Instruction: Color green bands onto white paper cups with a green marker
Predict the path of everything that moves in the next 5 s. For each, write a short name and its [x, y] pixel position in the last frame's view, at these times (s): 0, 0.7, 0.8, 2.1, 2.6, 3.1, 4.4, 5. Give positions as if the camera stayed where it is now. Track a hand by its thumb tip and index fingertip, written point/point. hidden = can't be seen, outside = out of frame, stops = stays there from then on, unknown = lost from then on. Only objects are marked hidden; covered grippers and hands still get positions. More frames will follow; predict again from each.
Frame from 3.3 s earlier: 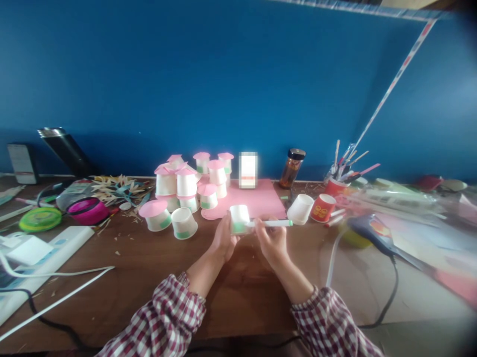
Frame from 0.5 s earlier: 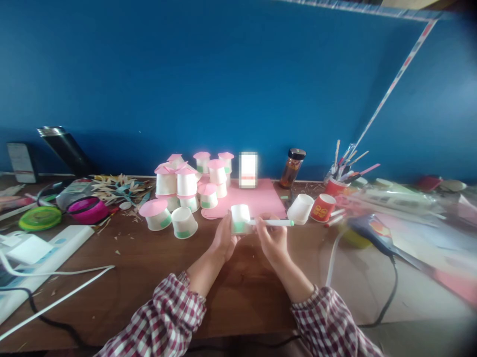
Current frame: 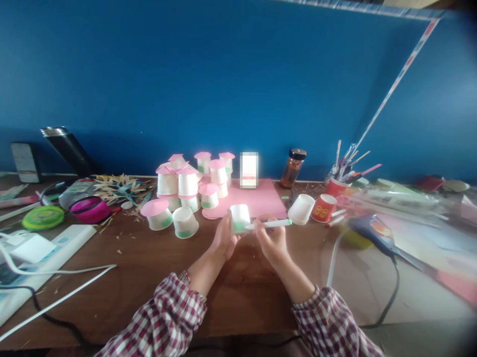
white marker with green end: [269, 224] [266, 227] [268, 226] [266, 226] [274, 223] [277, 218] [273, 221] [273, 221]

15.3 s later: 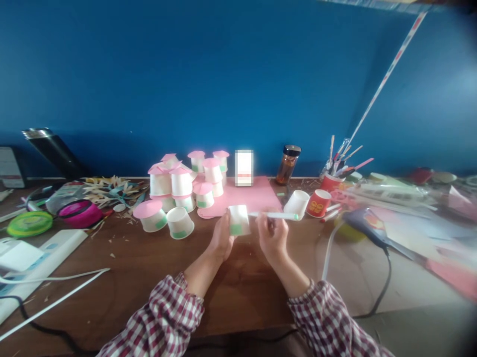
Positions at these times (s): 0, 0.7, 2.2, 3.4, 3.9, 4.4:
white marker with green end: [274, 215] [276, 214] [259, 230] [268, 223] stops
left hand: [230, 207]/[238, 208] [233, 210]/[240, 209] [235, 211]/[244, 210] [237, 213]/[244, 210] stops
right hand: [261, 214]/[259, 216] [263, 212]/[261, 215] [251, 222]/[247, 220] [255, 218]/[252, 216] stops

